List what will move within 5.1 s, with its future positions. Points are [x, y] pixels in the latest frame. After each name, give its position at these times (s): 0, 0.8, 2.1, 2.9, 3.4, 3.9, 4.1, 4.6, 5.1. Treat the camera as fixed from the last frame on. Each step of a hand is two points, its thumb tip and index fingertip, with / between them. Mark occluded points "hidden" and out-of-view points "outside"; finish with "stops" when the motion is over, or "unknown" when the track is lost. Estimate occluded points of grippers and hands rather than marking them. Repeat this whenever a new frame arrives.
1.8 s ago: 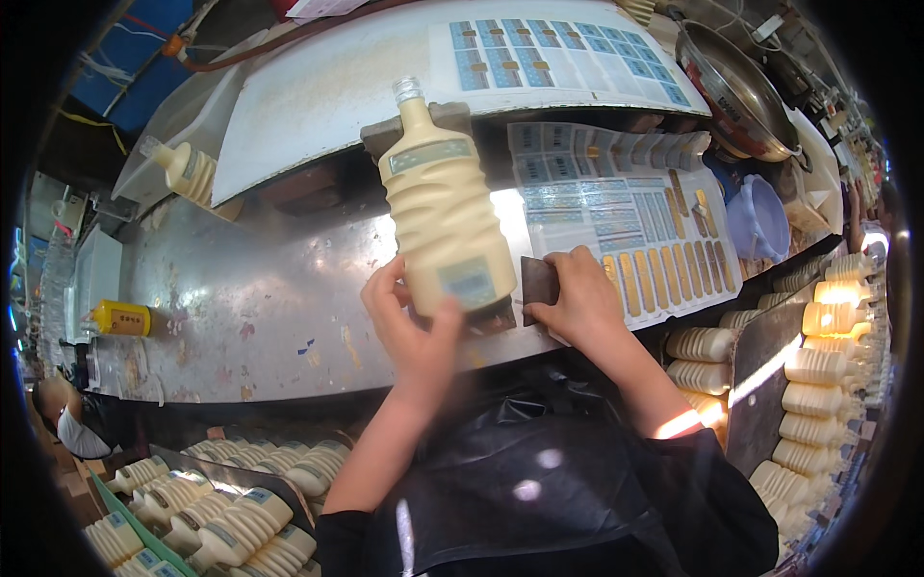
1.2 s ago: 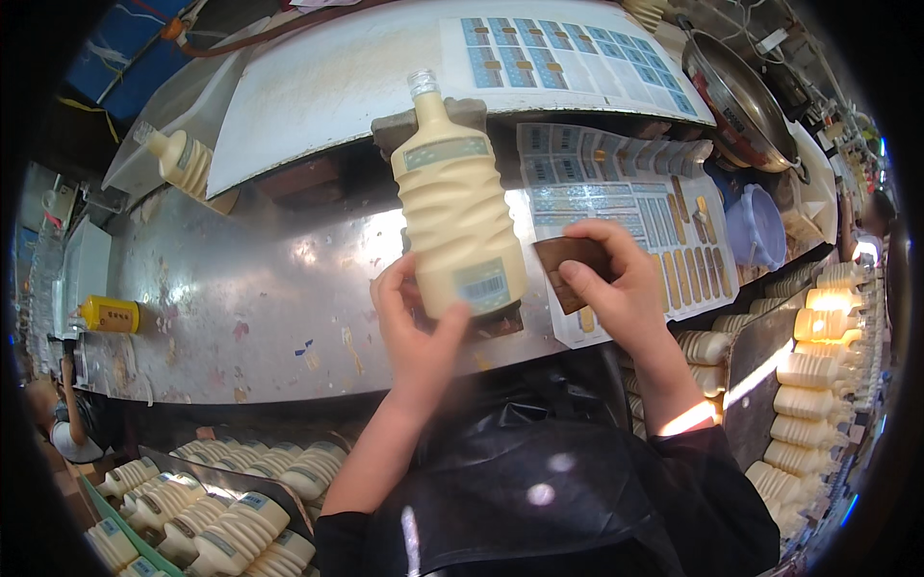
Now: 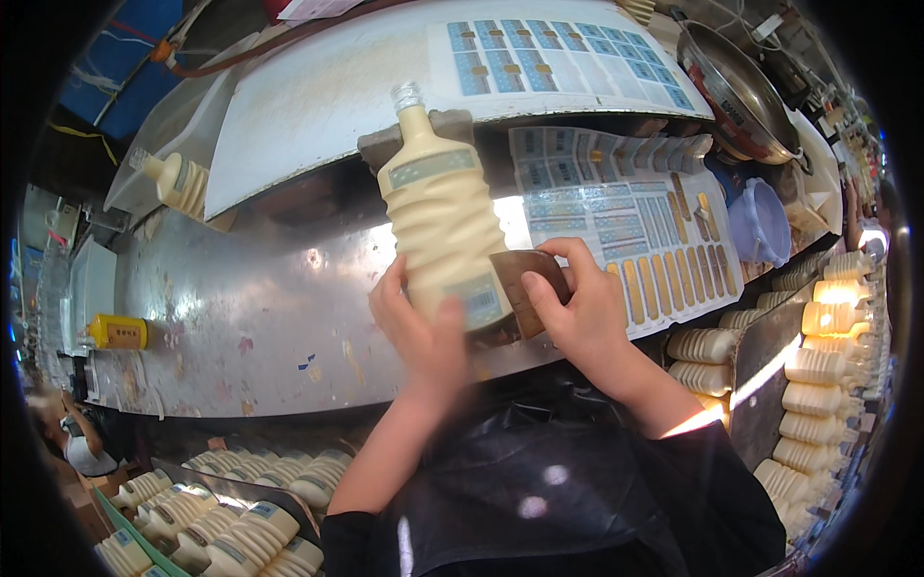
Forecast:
brown flat scraper card: [528, 287] [540, 356] [584, 403] [512, 221] [521, 227] [511, 227] [513, 225] [522, 217] [510, 242]
long gold label strip: hidden hidden [547, 320] [434, 176] [429, 181] [426, 186] stops
left hand: [454, 300]/[399, 259] [475, 315]/[430, 272] [548, 326]/[541, 307] [403, 187]/[386, 165] [399, 193]/[375, 172] [410, 183]/[386, 170] [421, 179]/[391, 169] [404, 174]/[393, 167] [415, 173]/[400, 167]
right hand: [529, 279]/[541, 250] [503, 281]/[492, 247] [568, 333]/[549, 313] [466, 160]/[465, 162] [475, 169]/[469, 136] [468, 165]/[461, 126] [472, 164]/[464, 121] [480, 157]/[476, 126] [451, 176]/[466, 164]

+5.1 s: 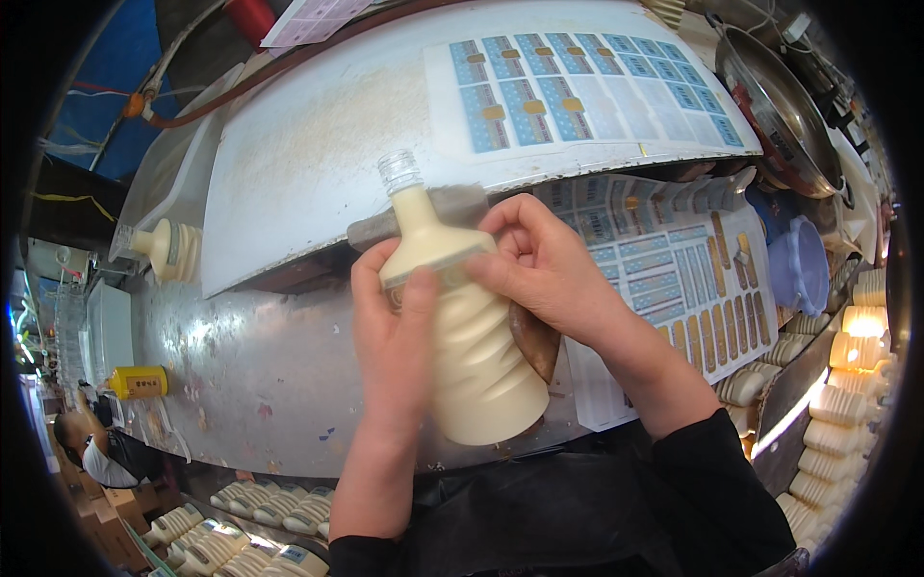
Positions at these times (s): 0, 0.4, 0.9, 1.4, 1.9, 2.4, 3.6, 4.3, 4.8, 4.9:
left hand: [420, 266]/[404, 246] [415, 265]/[402, 245] [411, 267]/[399, 245] [416, 268]/[402, 245] [417, 268]/[403, 246] [423, 266]/[403, 247] [427, 266]/[407, 247] [348, 282]/[403, 248] [397, 275]/[412, 247] [400, 276]/[415, 247]
right hand: [465, 264]/[483, 236] [470, 266]/[485, 235] [478, 248]/[472, 236] [480, 249]/[473, 238] [478, 245]/[472, 235] [466, 260]/[477, 239] [467, 265]/[477, 236] [484, 250]/[482, 237] stops

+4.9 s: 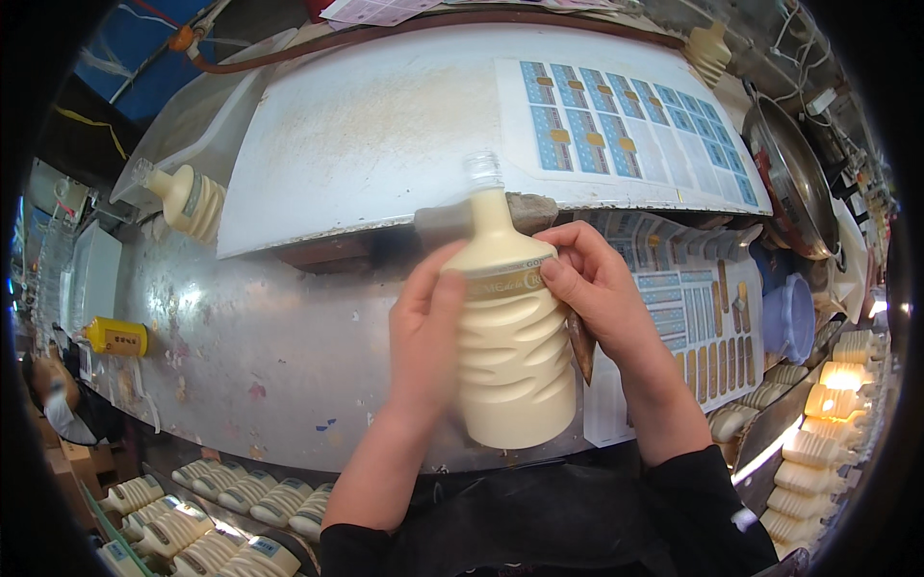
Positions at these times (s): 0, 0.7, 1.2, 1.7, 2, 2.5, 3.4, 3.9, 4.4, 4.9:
brown flat scraper card: [582, 345] [596, 357] [601, 351] [587, 345] [585, 344] [587, 344] [618, 333] [603, 367] [585, 348] [573, 344]
long gold label strip: [500, 284] [505, 281] [516, 278] [513, 282] [512, 281] [513, 282] [525, 281] [499, 280] [493, 281] [490, 284]
left hand: [455, 269]/[467, 245] [459, 292]/[462, 253] [494, 305]/[456, 247] [476, 264]/[471, 256] [464, 263]/[471, 255] [456, 280]/[465, 253] [489, 331]/[452, 276] [481, 335]/[449, 276] [440, 287]/[428, 251] [437, 279]/[434, 255]
right hand: [537, 264]/[535, 247] [551, 283]/[547, 245] [556, 278]/[546, 244] [542, 262]/[538, 247] [541, 262]/[537, 247] [544, 263]/[541, 250] [594, 239]/[554, 256] [569, 291]/[531, 281] [544, 261]/[531, 245] [527, 258]/[527, 255]

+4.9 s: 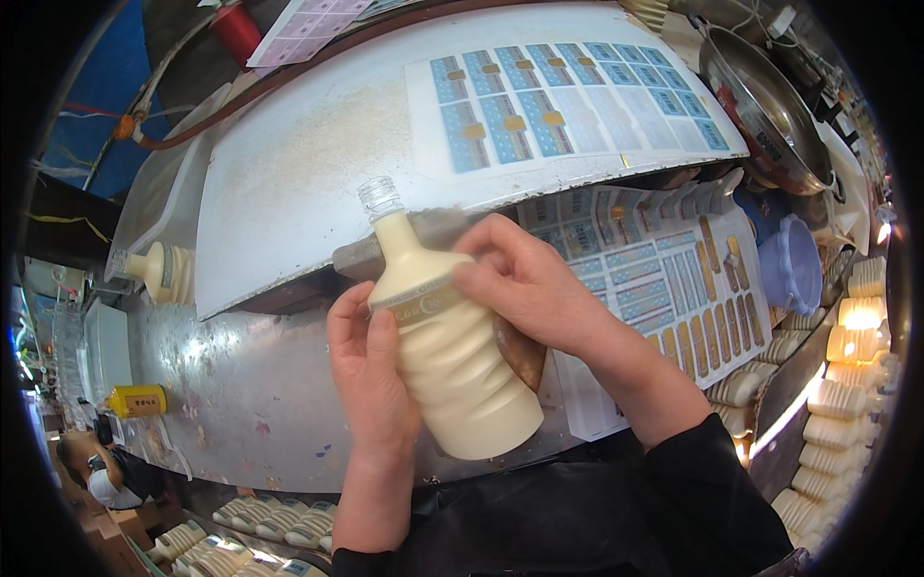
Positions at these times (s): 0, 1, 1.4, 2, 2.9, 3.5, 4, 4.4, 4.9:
cream ribbed glass bottle: [445, 339] [446, 336] [449, 336] [450, 336] [452, 335] [440, 331] [440, 312] [447, 341] [443, 339]
brown flat scraper card: [521, 351] [522, 350] [520, 352] [523, 346] [484, 239] [452, 243] [423, 247] [398, 250] [465, 230]
long gold label strip: [424, 304] [425, 300] [430, 300] [431, 297] [434, 297] [436, 291] [442, 285] [434, 292] [424, 301]
left hand: [372, 310]/[369, 286] [362, 305]/[373, 279] [376, 295]/[404, 276] [385, 291]/[407, 275] [376, 308]/[403, 278] [452, 344]/[398, 286] [447, 336]/[400, 281] [390, 288]/[396, 274] [406, 338]/[387, 296]
right hand: [451, 273]/[460, 266] [451, 272]/[452, 257] [449, 276]/[458, 258] [464, 262]/[463, 253] [491, 233]/[490, 189] [445, 364]/[413, 347] [411, 374]/[369, 354] [419, 256]/[408, 195] [474, 229]/[472, 172]

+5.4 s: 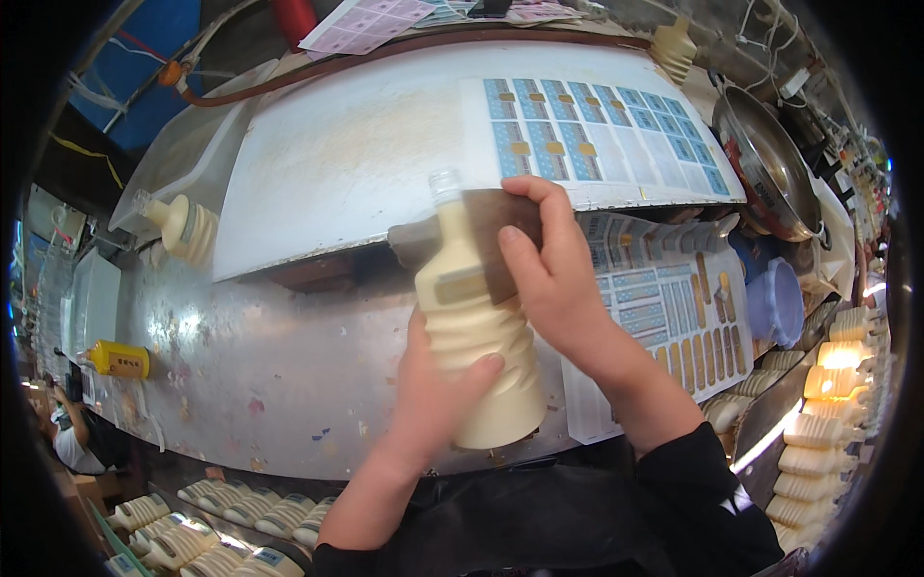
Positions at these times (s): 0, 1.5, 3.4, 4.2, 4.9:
brown flat scraper card: [498, 235] [519, 225] [497, 217] [589, 257] [574, 423]
long gold label strip: [468, 288] [471, 285] [462, 281] [457, 281] [466, 264]
blue rectangular label with gold emblem: [580, 151] [580, 151] [580, 151] [575, 148] [516, 339]
left hand: [495, 353]/[450, 299] [413, 274]/[448, 272] [499, 363]/[422, 274] [491, 400]/[408, 333] [495, 430]/[407, 353]
right hand: [514, 230]/[512, 185] [533, 225]/[537, 182] [509, 223]/[510, 177] [593, 197]/[585, 170] [556, 391]/[530, 389]

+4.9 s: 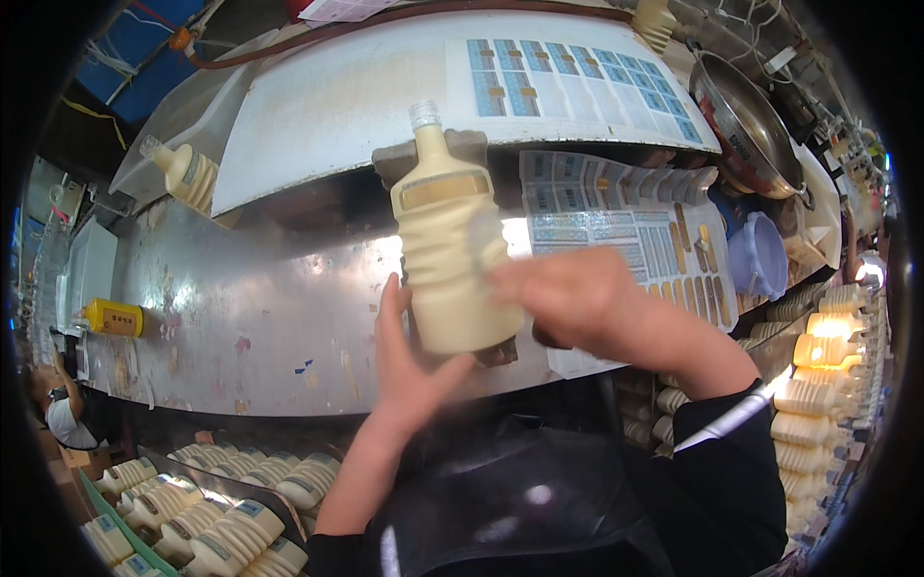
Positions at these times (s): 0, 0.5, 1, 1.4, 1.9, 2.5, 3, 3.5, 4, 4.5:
brown flat scraper card: [549, 335] [553, 354] [556, 368] [544, 370] [538, 365] [538, 367] [546, 367] [547, 360] [555, 371] [558, 364]
blue rectangular label with gold emblem: [487, 245] [469, 329] [469, 328] [469, 326] [470, 326] [471, 326] [468, 326] [467, 322] [474, 320] [485, 316]
left hand: [472, 354]/[388, 278] [455, 320]/[404, 273] [425, 316]/[399, 271] [447, 314]/[406, 272] [436, 310]/[399, 272] [453, 311]/[403, 273] [412, 316]/[398, 276] [407, 315]/[402, 281] [470, 342]/[417, 292] [474, 341]/[420, 295]
right hand: [530, 304]/[501, 294] [535, 332]/[513, 325] [516, 303]/[513, 266] [494, 311]/[498, 273] [500, 303]/[496, 273] [495, 303]/[491, 281] [508, 295]/[489, 273] [507, 294]/[493, 275] [531, 295]/[512, 271] [531, 295]/[509, 275]

